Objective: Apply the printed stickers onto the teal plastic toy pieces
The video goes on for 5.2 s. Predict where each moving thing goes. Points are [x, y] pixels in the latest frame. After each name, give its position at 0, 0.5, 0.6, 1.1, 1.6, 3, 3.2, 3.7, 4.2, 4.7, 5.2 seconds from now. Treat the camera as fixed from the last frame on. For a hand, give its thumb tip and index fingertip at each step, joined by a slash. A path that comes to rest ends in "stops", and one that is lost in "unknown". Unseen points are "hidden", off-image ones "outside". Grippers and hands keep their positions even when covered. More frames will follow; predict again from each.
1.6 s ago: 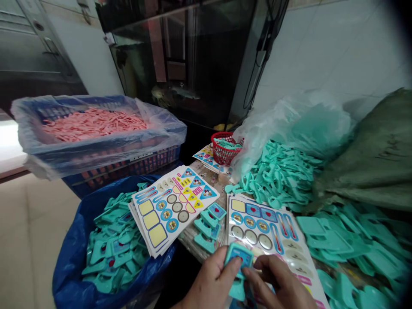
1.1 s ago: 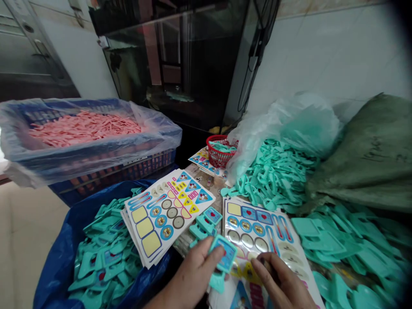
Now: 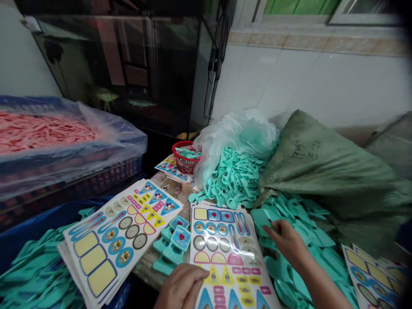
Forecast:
teal toy monitor piece: [264, 226] [201, 266] [202, 267] [206, 268] [207, 270] [208, 282] [208, 282] [207, 285] [206, 303] [175, 232] [182, 230]
teal toy monitor piece: hidden hidden hidden hidden hidden hidden hidden hidden hidden [270, 226] [221, 274]
blue heart sticker: [227, 216] [227, 216] [227, 216] [225, 216] [231, 215] [206, 269] [207, 268] [206, 270] [209, 293] [176, 227] [182, 224]
left hand: [199, 282]/[209, 276] [199, 256]/[203, 246] [201, 254]/[205, 245] [207, 254]/[210, 246] [208, 257]/[211, 251] [189, 252]/[213, 254] [188, 252]/[213, 254] [201, 266]/[212, 259] [208, 286]/[217, 279] [174, 222]/[173, 215] [221, 274]/[222, 248]
right hand: [264, 226]/[276, 231] [222, 245]/[218, 246] [229, 223]/[224, 226] [224, 218]/[227, 222] [230, 207]/[235, 217] [219, 272]/[227, 278] [218, 272]/[228, 280] [216, 277]/[226, 283] [230, 281]/[239, 281] [267, 229]/[276, 227] [225, 250]/[223, 244]

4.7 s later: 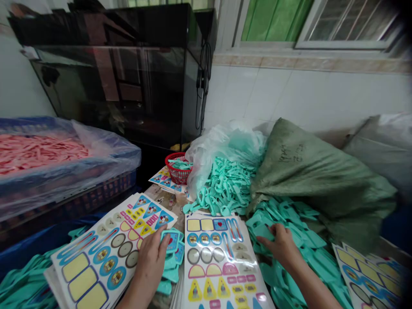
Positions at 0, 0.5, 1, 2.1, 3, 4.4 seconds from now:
teal toy monitor piece: [263, 232] [214, 285] [205, 272] [206, 274] [206, 274] [203, 275]
blue heart sticker: [220, 224] [220, 224] [220, 224] [220, 224] [220, 224] [206, 263]
left hand: [167, 236]/[167, 228] [214, 285]/[216, 258] [206, 259]/[206, 252] [206, 263]/[207, 257] [205, 263]/[207, 254] [189, 255]/[201, 252]
right hand: [261, 234]/[268, 232] [217, 260]/[216, 253] [231, 225]/[232, 229] [226, 226]/[230, 232] [231, 227]/[233, 233] [216, 265]/[224, 273]

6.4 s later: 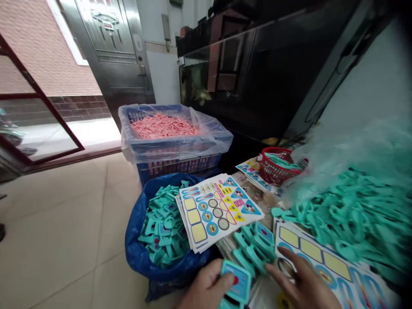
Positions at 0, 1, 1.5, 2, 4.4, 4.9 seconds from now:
stack of sticker sheets: [216, 209] [216, 209] [216, 209] [216, 209] hidden [224, 202]
left hand: [238, 277]/[241, 281] [250, 245]/[245, 244] [271, 250]/[262, 246] [263, 254]/[257, 236] unknown
right hand: [266, 264]/[270, 246] [252, 276]/[263, 244] [258, 276]/[264, 244] [265, 274]/[267, 247] [325, 277]/[308, 263] outside

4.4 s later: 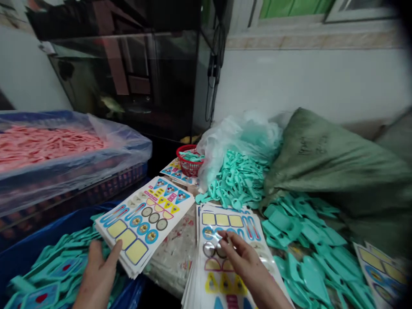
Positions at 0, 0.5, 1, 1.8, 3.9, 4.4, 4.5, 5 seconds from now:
right hand: [221, 240]/[216, 233] [267, 271]/[265, 266] [282, 272]/[280, 271] [300, 248]/[306, 259] outside outside/[313, 307] outside/[309, 303] outside/[312, 295]

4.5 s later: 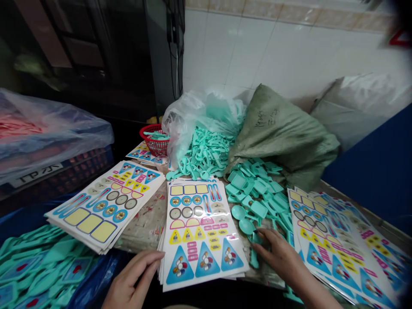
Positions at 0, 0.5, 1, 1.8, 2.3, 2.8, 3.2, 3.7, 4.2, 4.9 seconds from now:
teal hooked toy tool: hidden [255, 237] [192, 264] [170, 247] [167, 250] [153, 259] [46, 280] outside [24, 308] [178, 245]
teal toy monitor piece: hidden hidden hidden hidden hidden [268, 210] [149, 246] [62, 301] hidden hidden
loose pile of sticker sheets: [326, 241] [326, 241] [326, 241] [332, 243] [337, 247] [273, 204] stops
left hand: [157, 266]/[164, 258] [162, 273]/[169, 266] [188, 254]/[193, 238] [175, 236]/[172, 227] [175, 240]/[171, 229] [157, 244]/[156, 238] [52, 268]/[61, 258] [33, 296]/[56, 278] [13, 291]/[37, 279] [179, 233]/[184, 226]
right hand: [255, 244]/[254, 232] [254, 235]/[256, 226] [191, 261]/[195, 232] [291, 260]/[288, 251] [297, 249]/[296, 246] [275, 208]/[284, 221] [160, 244]/[169, 247] [102, 288]/[67, 297] [132, 251]/[123, 244] [219, 216]/[219, 220]

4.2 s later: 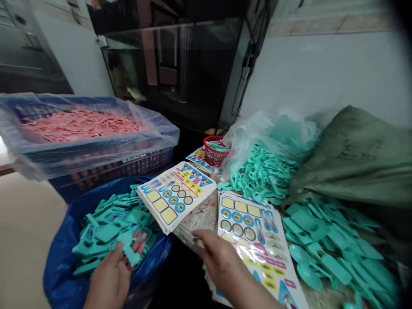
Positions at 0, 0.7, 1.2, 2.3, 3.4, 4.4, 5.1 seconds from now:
teal hooked toy tool: [129, 249] [234, 261] [242, 258] [243, 259] [242, 254] [240, 254] [240, 251]
pink semicircle sticker: [259, 250] [259, 250] [259, 250] [260, 250] [239, 241] stops
left hand: [128, 233]/[135, 232] [238, 249]/[239, 243] [246, 244]/[244, 239] [250, 245]/[248, 245] [238, 248]/[239, 237] stops
right hand: [200, 245]/[191, 234] [278, 251]/[277, 256] [270, 244]/[271, 251] [261, 246]/[272, 252] [245, 243]/[250, 255] [243, 242]/[250, 255] [246, 240]/[251, 254]

